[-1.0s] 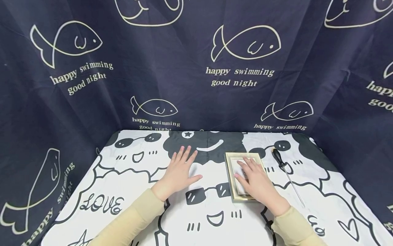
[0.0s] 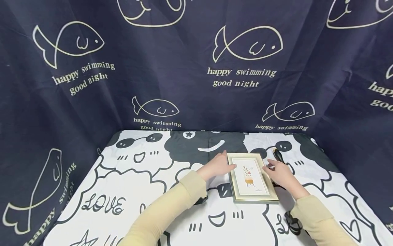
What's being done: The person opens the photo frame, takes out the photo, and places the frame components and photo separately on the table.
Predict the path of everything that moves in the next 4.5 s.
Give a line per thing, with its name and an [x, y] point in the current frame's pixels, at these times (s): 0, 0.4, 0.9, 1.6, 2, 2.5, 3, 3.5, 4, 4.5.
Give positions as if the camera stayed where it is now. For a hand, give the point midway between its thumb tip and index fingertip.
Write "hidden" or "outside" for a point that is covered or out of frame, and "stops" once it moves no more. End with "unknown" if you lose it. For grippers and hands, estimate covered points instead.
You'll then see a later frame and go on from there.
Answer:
white and gold photo frame: [250, 178] [250, 178] [250, 178] [250, 176] [250, 174] [248, 171] [246, 170] [243, 168] [241, 169] [240, 169]
left hand: [235, 158] [236, 164] [235, 164] [234, 165] [233, 165] [233, 157] [242, 149] [248, 143] [252, 144] [246, 141]
right hand: [271, 164] [269, 170] [269, 170] [270, 167] [269, 163] [266, 159] [262, 157] [258, 155] [253, 157] [252, 157]

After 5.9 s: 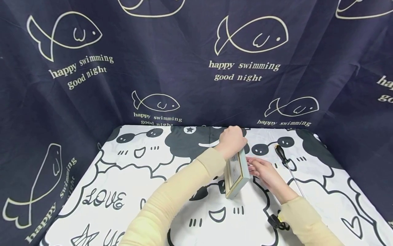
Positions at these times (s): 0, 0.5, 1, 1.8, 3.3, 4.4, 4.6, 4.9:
white and gold photo frame: [237, 167] [238, 166] [237, 162] [234, 157] [220, 162] [213, 170] stops
left hand: [245, 140] [247, 137] [245, 131] [234, 132] [208, 145] [199, 159] stops
right hand: [252, 160] [245, 164] [243, 167] [241, 162] [241, 163] [235, 170] stops

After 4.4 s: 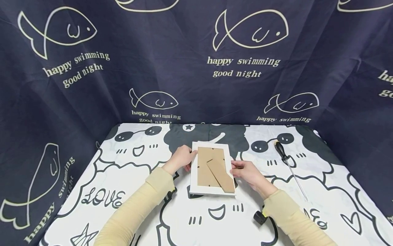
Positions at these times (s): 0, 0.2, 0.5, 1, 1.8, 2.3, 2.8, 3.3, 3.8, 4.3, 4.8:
left hand: [198, 157] [198, 159] [198, 159] [198, 160] [192, 168] [199, 179] [201, 186] [198, 184] [198, 183] stops
right hand: [234, 167] [234, 168] [234, 169] [234, 169] [236, 152] [230, 148] [229, 149] [229, 150] [229, 149] [232, 148] [234, 149]

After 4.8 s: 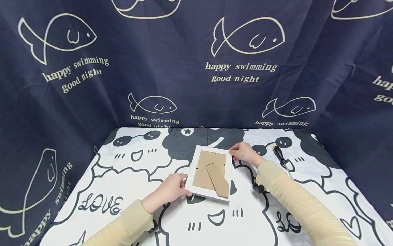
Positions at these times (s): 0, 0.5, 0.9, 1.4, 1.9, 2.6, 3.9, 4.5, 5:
left hand: [194, 186] [190, 184] [189, 183] [189, 180] [189, 175] [190, 171] [189, 173] [193, 176] [194, 177]
right hand: [233, 153] [236, 155] [238, 159] [242, 163] [245, 166] [247, 172] [246, 170] [257, 157] [278, 145]

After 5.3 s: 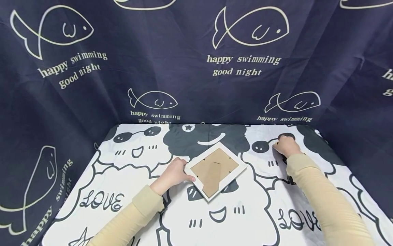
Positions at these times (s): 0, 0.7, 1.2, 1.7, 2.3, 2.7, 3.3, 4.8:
black and yellow screwdriver: [285, 159] [285, 158] [286, 156] [300, 156] [304, 150] [296, 145] hidden [245, 158]
right hand: [283, 145] [285, 144] [285, 143] [288, 138] [296, 118] [304, 112] [314, 125] [277, 148]

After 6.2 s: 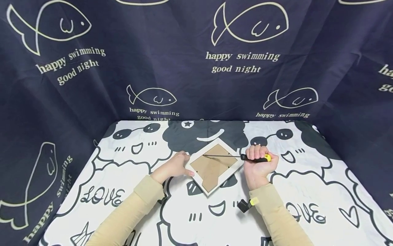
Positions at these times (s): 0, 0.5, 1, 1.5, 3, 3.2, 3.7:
black and yellow screwdriver: [239, 157] [236, 150] [228, 140] [222, 132] [221, 129] [228, 130] [261, 134]
right hand: [270, 155] [265, 142] [252, 125] [241, 111] [238, 106] [250, 109] [279, 121]

